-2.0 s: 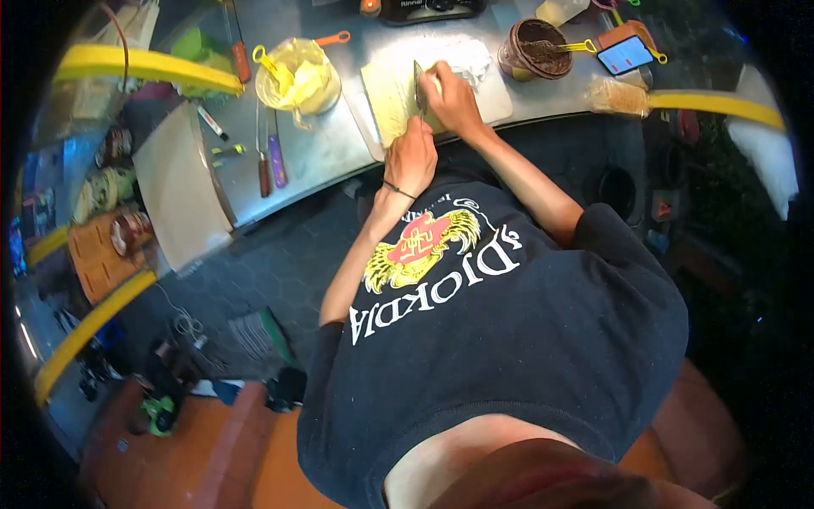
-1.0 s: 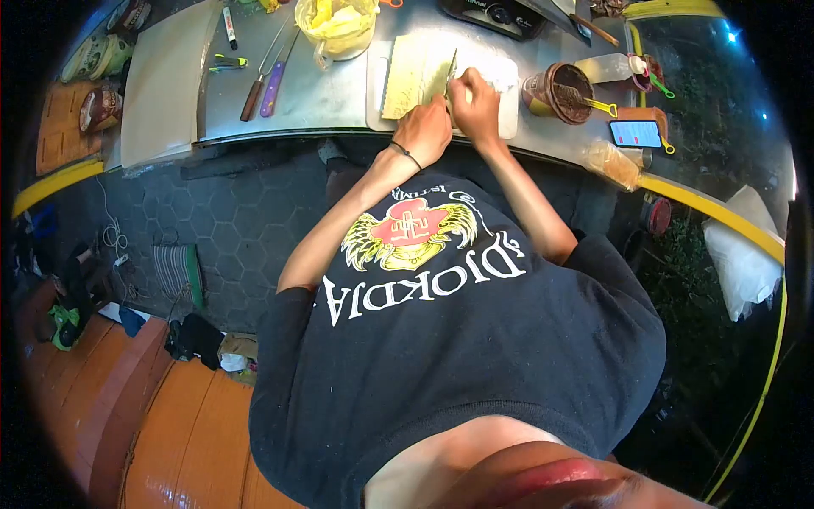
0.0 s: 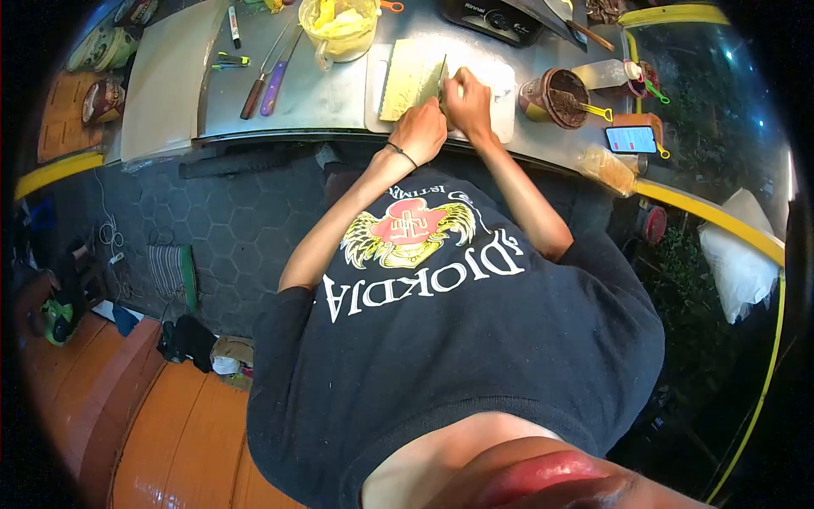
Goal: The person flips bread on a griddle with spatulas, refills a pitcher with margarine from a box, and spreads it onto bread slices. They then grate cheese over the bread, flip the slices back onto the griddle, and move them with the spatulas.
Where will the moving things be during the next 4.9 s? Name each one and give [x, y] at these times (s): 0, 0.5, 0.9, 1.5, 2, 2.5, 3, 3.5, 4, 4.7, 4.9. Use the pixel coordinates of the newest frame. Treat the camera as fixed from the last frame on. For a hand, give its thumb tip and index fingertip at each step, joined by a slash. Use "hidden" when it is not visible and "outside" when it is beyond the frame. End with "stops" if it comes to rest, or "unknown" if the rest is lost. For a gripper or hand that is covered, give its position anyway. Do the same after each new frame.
right hand: [450, 73]/[454, 78] [450, 69]/[455, 75] [447, 68]/[454, 71] [440, 73]/[448, 77] [451, 54]/[457, 65] [450, 68]/[455, 77] [450, 58]/[455, 66] [449, 55]/[453, 66] [452, 54]/[452, 66] [464, 45]/[460, 64] [459, 61]/[456, 78]

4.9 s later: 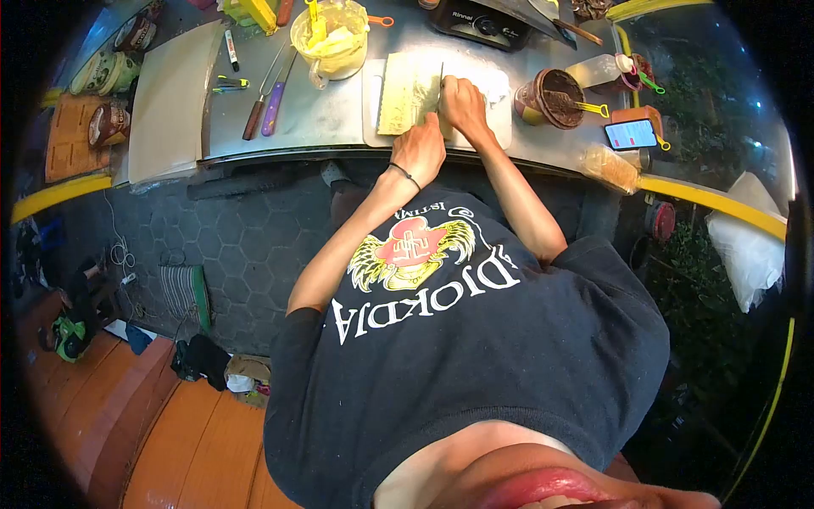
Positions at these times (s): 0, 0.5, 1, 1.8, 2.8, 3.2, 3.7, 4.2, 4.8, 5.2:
metal hand grater: [441, 87] [441, 92] [442, 94] [432, 97] [485, 106] [495, 105] stops
small cheese block: hidden hidden hidden [455, 92] [503, 121] [505, 98] [507, 109] stops
spatula with dark wooden handle: [552, 17] [552, 17] [552, 17] [552, 17] [552, 17] [552, 17] [553, 8] outside outside outside
left hand: [437, 126]/[429, 126] [438, 133]/[432, 132] [436, 138]/[430, 136] [420, 128]/[427, 138] [480, 143]/[476, 124] [503, 135]/[489, 120] outside outside outside outside
right hand: [449, 70]/[449, 87] [453, 57]/[454, 74] [462, 55]/[459, 75] [461, 89]/[465, 84] [516, 126]/[522, 113] [518, 121]/[522, 103] [585, 26]/[581, 24] [588, 4]/[577, 6] [598, 5]/[592, 3] outside

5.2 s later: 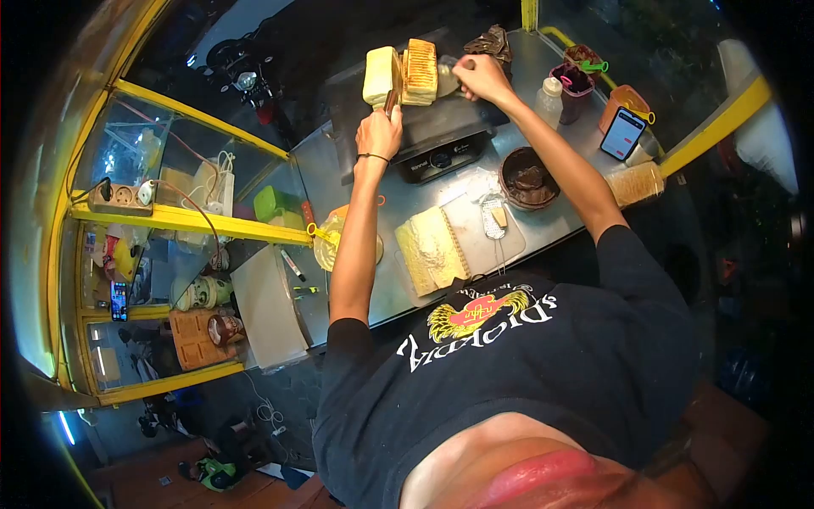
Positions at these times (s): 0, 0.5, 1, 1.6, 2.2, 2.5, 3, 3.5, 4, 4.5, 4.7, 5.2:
spatula with orange-brown wooden handle: [394, 87] [394, 96] [393, 102] [400, 107] [391, 105] [399, 107] [407, 103] [436, 100] [395, 89] [367, 115] [353, 144] [354, 128]
spatula with dark wooden handle: [449, 75] [451, 87] [464, 93] [469, 100] [466, 97] [457, 91] [470, 101] [482, 79] [452, 49] [415, 91] [461, 121] [437, 116]
browned sliced bread loaf: [421, 73] [418, 77] [427, 85] [433, 89] [427, 90] [431, 89] [438, 96] [457, 88] [420, 68] stops
pale buttered sliced bread loaf: [379, 75] [379, 75] [379, 75] [379, 75] [379, 75] [379, 75] [379, 75] [379, 75] [379, 75] [384, 87] [393, 106] [383, 111]
left hand: [397, 104]/[386, 115] [395, 107]/[385, 118] [391, 113]/[387, 122] [399, 121]/[393, 137] [387, 123]/[385, 137] [397, 122]/[394, 137] [403, 125]/[397, 139] [440, 121]/[429, 134] [391, 105]/[390, 118] [364, 138]/[365, 152] [345, 161]/[355, 178] [347, 151]/[353, 168]
right hand: [457, 67]/[459, 66] [467, 69]/[466, 76] [480, 74]/[480, 80] [492, 77]/[492, 86] [489, 75]/[489, 83] [471, 78]/[473, 84] [489, 84]/[488, 92] [490, 92]/[492, 82] [455, 66]/[458, 54] [425, 112]/[424, 99] [476, 104]/[473, 107] [449, 104]/[449, 108]

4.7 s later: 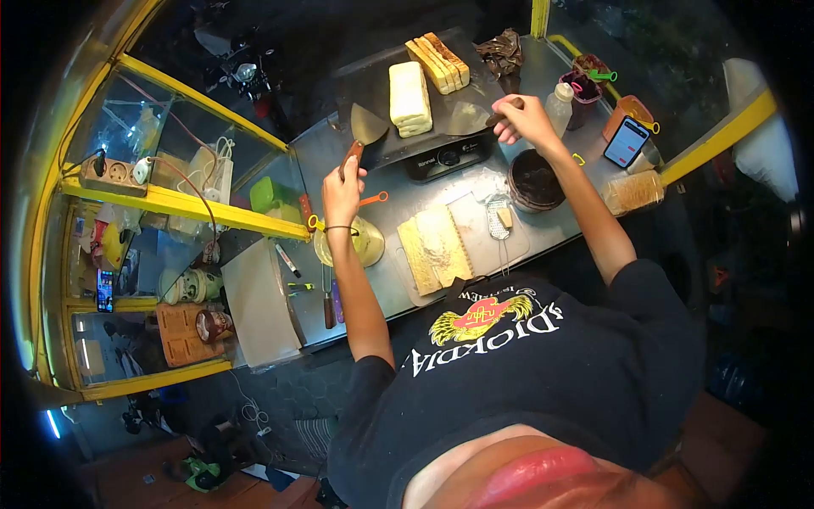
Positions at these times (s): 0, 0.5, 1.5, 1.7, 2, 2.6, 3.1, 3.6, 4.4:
metal hand grater: [499, 220] [499, 220] [499, 220] [499, 220] [499, 220] [499, 220] [502, 227] [504, 233] [437, 236]
small cheese block: [505, 218] [505, 218] [505, 218] [505, 218] [505, 218] [505, 218] [504, 216] [369, 277] hidden
spatula with orange-brown wooden handle: [364, 135] [365, 119] [340, 100] [378, 107] [382, 132] [387, 155] stops
spatula with dark wooden handle: [473, 120] [449, 113] [403, 54] [427, 85] [464, 102] hidden hidden [450, 116] [450, 116]
pale buttered sliced bread loaf: [410, 98] [397, 103] [391, 86] [401, 86] [413, 98] stops
left hand: [357, 151]/[365, 169] [358, 140]/[362, 159] [337, 122]/[342, 139] [377, 130]/[374, 144] [369, 144]/[384, 160] [403, 264]/[399, 265] [510, 223]/[503, 202] [388, 270]/[373, 263] [270, 211]/[263, 215]
right hand: [494, 102]/[489, 105] [467, 100]/[466, 104] [442, 74]/[430, 60] [443, 99]/[438, 85] [471, 97]/[473, 96] [507, 261]/[510, 263] [506, 265]/[506, 255] [519, 256]/[516, 260] [461, 262]/[462, 262]

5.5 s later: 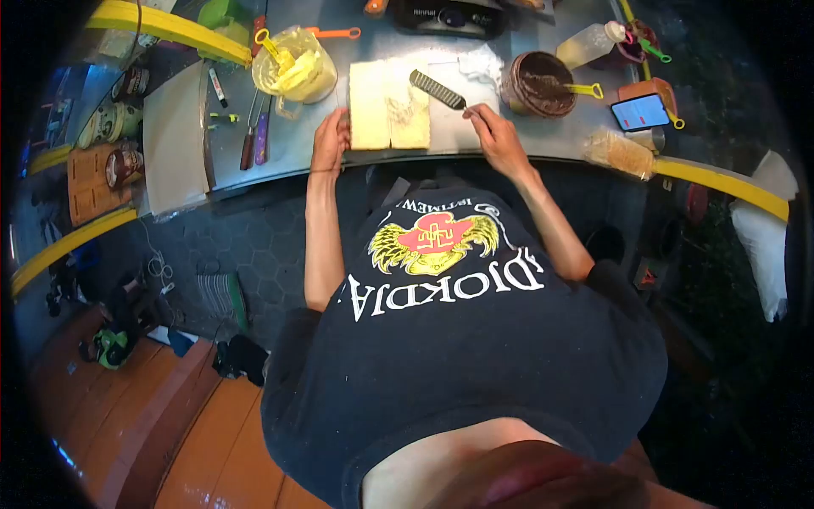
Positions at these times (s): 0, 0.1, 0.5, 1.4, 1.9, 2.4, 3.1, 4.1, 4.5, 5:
metal hand grater: [438, 89] [435, 94] [425, 85] [423, 72] [427, 77] [417, 119] [424, 139] [423, 122] [416, 93] [421, 79]
left hand: [342, 111]/[353, 110] [346, 103]/[358, 98] [370, 95]/[371, 79] [372, 95]/[376, 77] [369, 95]/[373, 78] [364, 97]/[373, 81] [355, 101]/[368, 89] [368, 99]/[378, 79] [365, 98]/[376, 79] [359, 96]/[374, 78]
right hand: [474, 114]/[469, 111] [476, 116]/[470, 112] [469, 102]/[462, 96] [466, 93]/[458, 89] [466, 104]/[459, 96] [460, 149]/[456, 137] [464, 168]/[460, 154] [466, 146]/[462, 135] [457, 117]/[453, 106] [459, 105]/[452, 96]

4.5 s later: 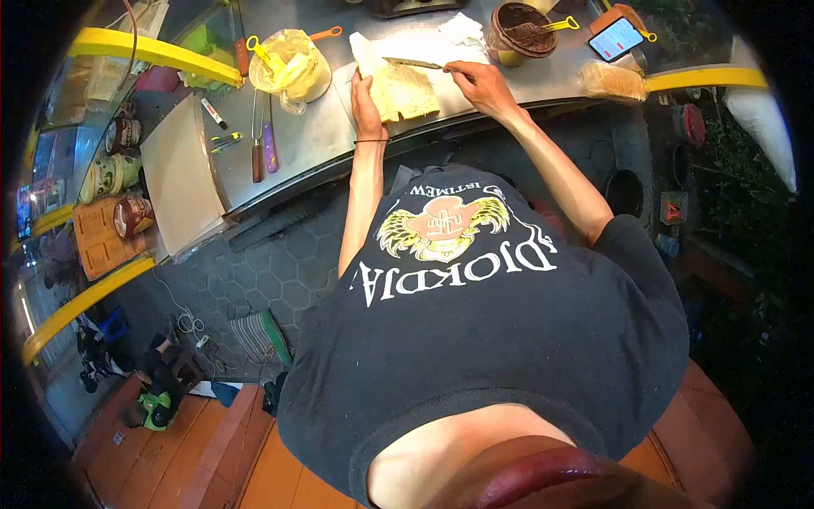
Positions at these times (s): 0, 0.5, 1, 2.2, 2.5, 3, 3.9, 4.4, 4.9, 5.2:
metal hand grater: [412, 62] [413, 49] [417, 62] [446, 61] stops
left hand: [366, 74]/[372, 57] [360, 73]/[370, 56] [365, 69]/[373, 56] outside outside outside outside outside outside outside
right hand: [458, 71]/[450, 65] [456, 60]/[447, 56] [462, 72]/[453, 68] outside outside outside outside outside outside outside

